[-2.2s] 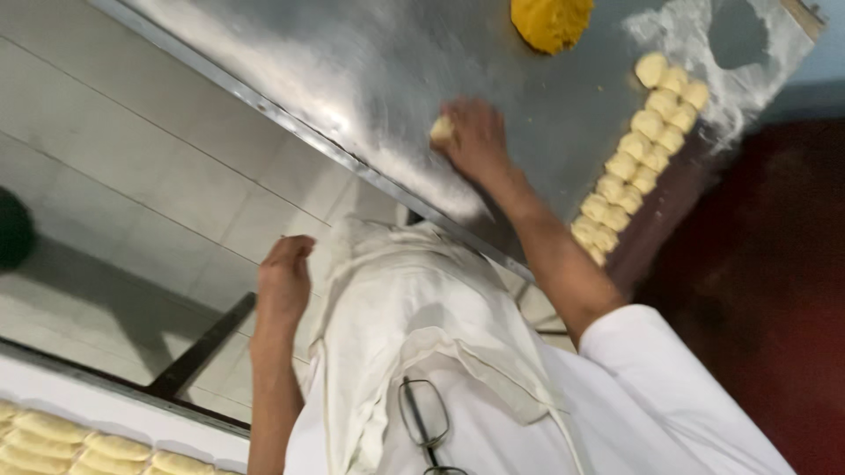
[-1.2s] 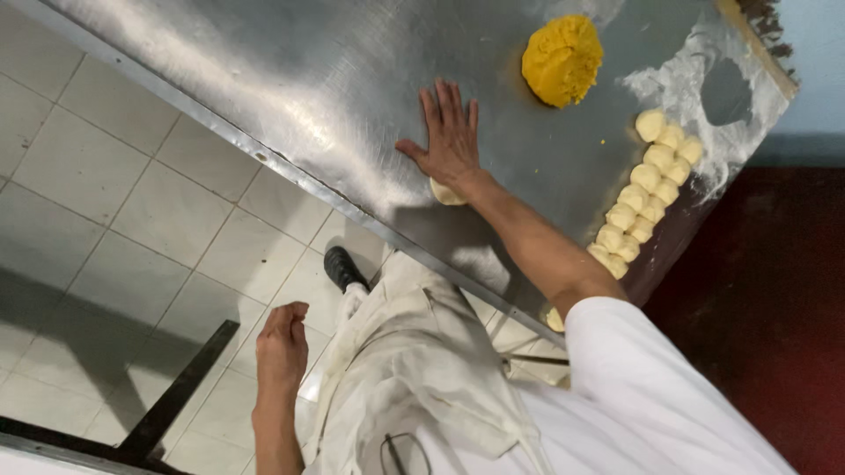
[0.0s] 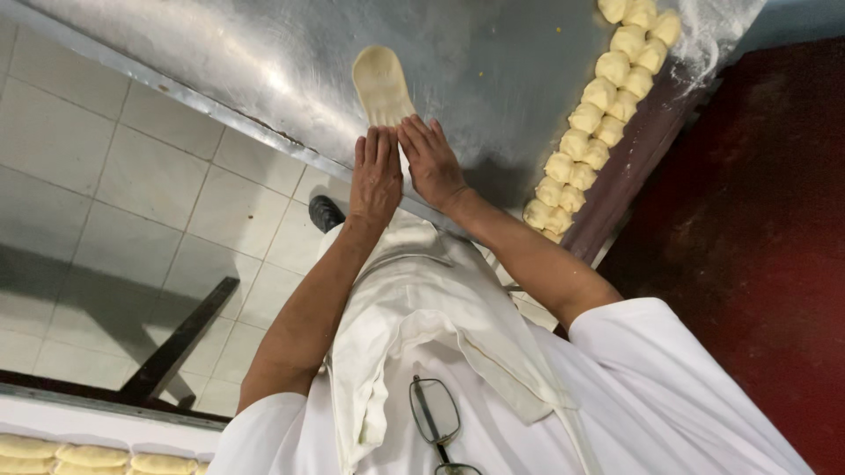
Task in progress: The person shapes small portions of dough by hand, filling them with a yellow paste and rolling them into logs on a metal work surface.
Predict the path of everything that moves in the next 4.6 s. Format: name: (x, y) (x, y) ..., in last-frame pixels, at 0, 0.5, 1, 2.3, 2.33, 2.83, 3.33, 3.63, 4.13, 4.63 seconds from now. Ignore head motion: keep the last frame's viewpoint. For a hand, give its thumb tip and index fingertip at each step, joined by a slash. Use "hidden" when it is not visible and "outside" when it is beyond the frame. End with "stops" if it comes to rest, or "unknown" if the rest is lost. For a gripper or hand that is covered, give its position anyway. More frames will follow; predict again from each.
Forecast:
pale dough piece: (383, 90) (397, 126) (397, 126) (393, 138) (393, 138) (388, 131) stops
small lump of yellow paste: hidden hidden (542, 3) (378, 118) (378, 119) (405, 108) stops
left hand: (394, 167)/(390, 131) (392, 195)/(399, 169) (313, 294)/(306, 279) (375, 136)/(370, 109) (373, 133)/(369, 110) (348, 124)/(343, 93) (302, 231)/(299, 231) (296, 276)/(302, 288) (317, 305)/(323, 310) (305, 296)/(311, 299)
right hand: (414, 154)/(402, 128) (501, 74)/(510, 54) (546, 17)/outside (378, 111)/(378, 101) (383, 112)/(381, 102) (410, 149)/(398, 113) (511, 49)/(511, 46) outside outside outside

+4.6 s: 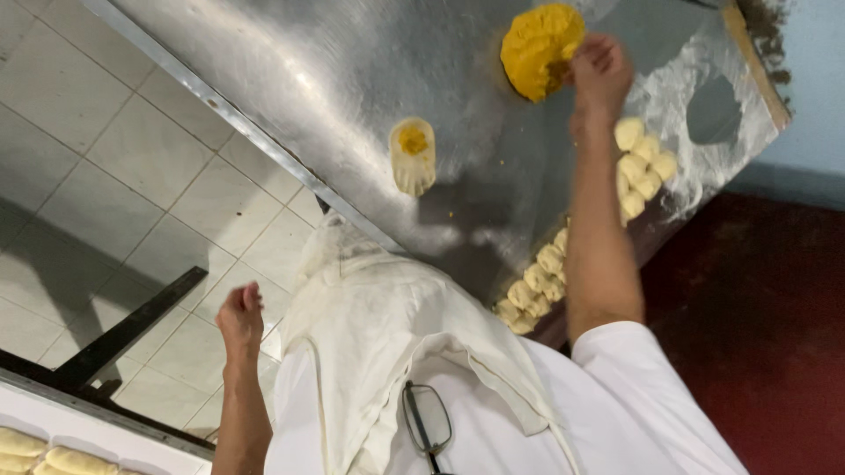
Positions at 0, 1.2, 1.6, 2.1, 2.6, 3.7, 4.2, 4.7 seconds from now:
pale dough piece: (412, 156) (395, 143) (397, 144) (395, 146) (399, 148) (399, 153) (400, 147) (401, 155)
small lump of yellow paste: (412, 139) (394, 124) (399, 126) (397, 128) (398, 135) (402, 130) (404, 139) hidden
left hand: (252, 283)/(256, 288) (388, 128)/(380, 86) (392, 138)/(393, 103) (371, 130)/(378, 103) (373, 131)/(373, 125) (396, 143)/(398, 114) (397, 127)/(393, 116) (403, 150)/(396, 138)
right hand: (564, 53)/(569, 40) (416, 125)/(418, 99) (427, 134)/(437, 94) (430, 162)/(429, 134) (424, 137)/(426, 126) (406, 146)/(408, 118) (409, 132)/(414, 108) (413, 151)/(421, 145)

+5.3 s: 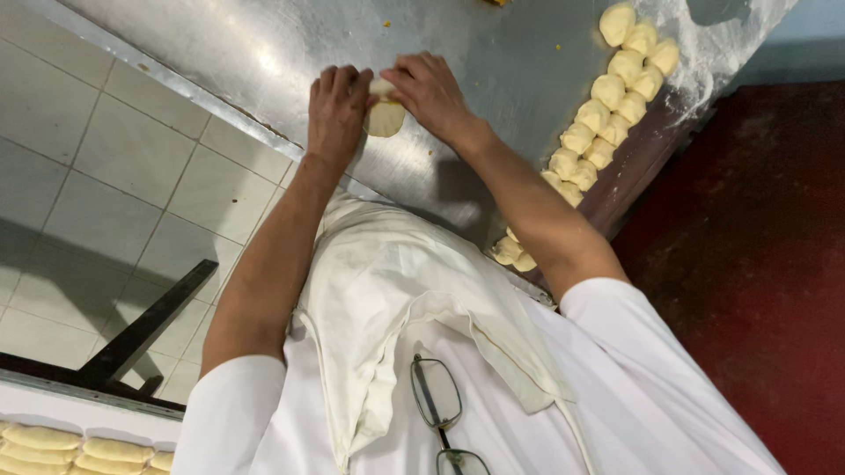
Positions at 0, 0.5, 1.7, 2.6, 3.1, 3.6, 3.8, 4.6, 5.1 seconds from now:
pale dough piece: (384, 106) (385, 107) (391, 118) (420, 100) (420, 29) (384, 27) (362, 109) outside hidden
left hand: (375, 99)/(369, 74) (379, 105)/(367, 68) (385, 134)/(381, 102) (381, 130)/(379, 99) (290, 173)/(272, 150) (319, 151)/(307, 122) (283, 162)/(273, 137) outside outside
right hand: (391, 103)/(386, 78) (385, 106)/(390, 74) (395, 137)/(394, 104) (413, 159)/(421, 116) (393, 34)/outside (357, 22)/outside (332, 135)/(334, 85) (282, 56)/(294, 13) (430, 218)/(433, 208)

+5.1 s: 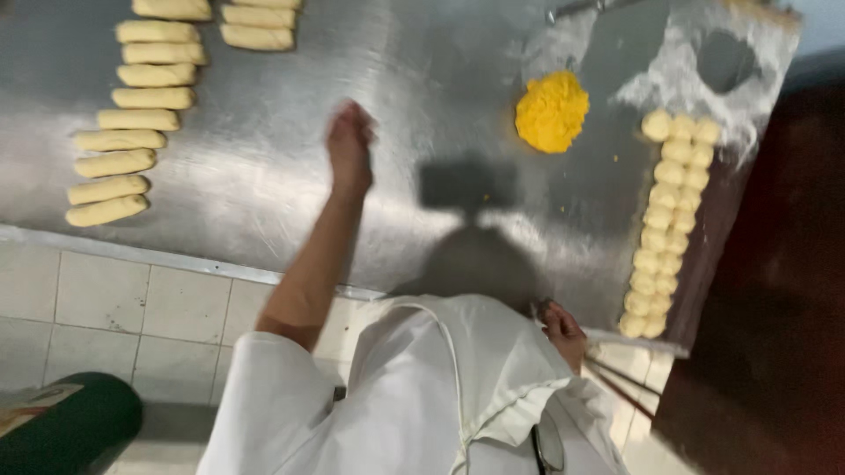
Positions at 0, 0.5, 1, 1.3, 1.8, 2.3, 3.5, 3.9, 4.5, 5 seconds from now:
pale dough piece: (657, 125) (657, 125) (657, 125) (657, 125) (590, 120) (480, 198) (468, 148) (470, 146) (469, 155) (453, 160)
left hand: (347, 112)/(358, 117) (475, 279)/(464, 283) (471, 174)/(466, 176) (421, 205)/(414, 206) (460, 190)/(461, 188) (350, 351)/(348, 351) (359, 354)/(361, 355) (373, 356)/(375, 367) (360, 297)/(356, 296) (421, 207)/(413, 192)
right hand: (549, 310)/(548, 302) (523, 309)/(532, 313) (534, 156)/(532, 155) (531, 261)/(526, 259) (585, 129)/(582, 109) (490, 204)/(475, 186) (447, 117)/(456, 81) (428, 124)/(439, 77) (414, 125)/(423, 75) (396, 112)/(405, 70)

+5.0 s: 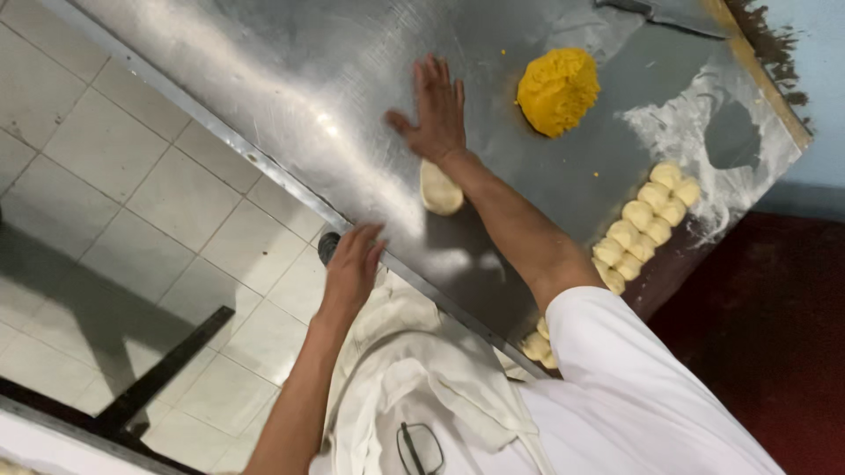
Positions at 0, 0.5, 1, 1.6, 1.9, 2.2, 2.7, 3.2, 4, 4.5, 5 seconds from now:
pale dough piece: (441, 185) (423, 167) (419, 152) (426, 159) (422, 170) (422, 178) (422, 178) (422, 178) (422, 178) (407, 180) (416, 182)
small lump of yellow paste: hidden hidden hidden hidden hidden hidden (580, 56) (632, 62) (399, 164) (402, 156) (413, 163)
left hand: (380, 242)/(377, 222) (419, 223)/(424, 198) (424, 232)/(421, 201) (423, 234)/(429, 208) (425, 249)/(434, 227) (336, 276)/(330, 257) (323, 329)/(314, 320) (316, 321)/(312, 313) (371, 192)/(363, 165) (395, 169)/(399, 153) (412, 179)/(409, 137)
right hand: (396, 106)/(427, 58) (429, 227)/(433, 202) (434, 233)/(432, 201) (438, 234)/(434, 207) (454, 232)/(450, 216) (573, 123)/(583, 100) (577, 82)/(580, 58) (630, 66)/(629, 61) (398, 162)/(406, 155) (414, 174)/(414, 159) (427, 168)/(425, 145)

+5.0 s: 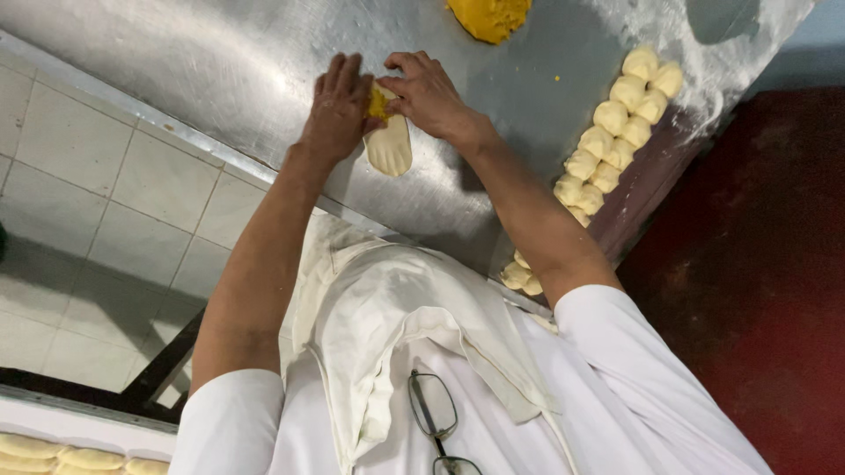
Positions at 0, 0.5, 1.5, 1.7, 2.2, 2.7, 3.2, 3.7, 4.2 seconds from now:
small lump of yellow paste: (378, 104) (374, 116) (365, 100) (364, 92) (379, 114) hidden hidden hidden hidden
left hand: (379, 123)/(367, 73) (364, 133)/(362, 104) (363, 112)/(351, 106) (360, 110)/(340, 74) (371, 107)/(363, 87) (375, 117)/(370, 105) (373, 114)/(367, 92) (383, 127)/(377, 100) (384, 134)/(377, 107)
right hand: (394, 108)/(388, 81) (391, 114)/(391, 101) (375, 114)/(385, 97) (375, 112)/(374, 71) (385, 110)/(386, 81) (387, 118)/(394, 106) (382, 114)/(380, 88) (385, 126)/(387, 100) (389, 136)/(388, 112)

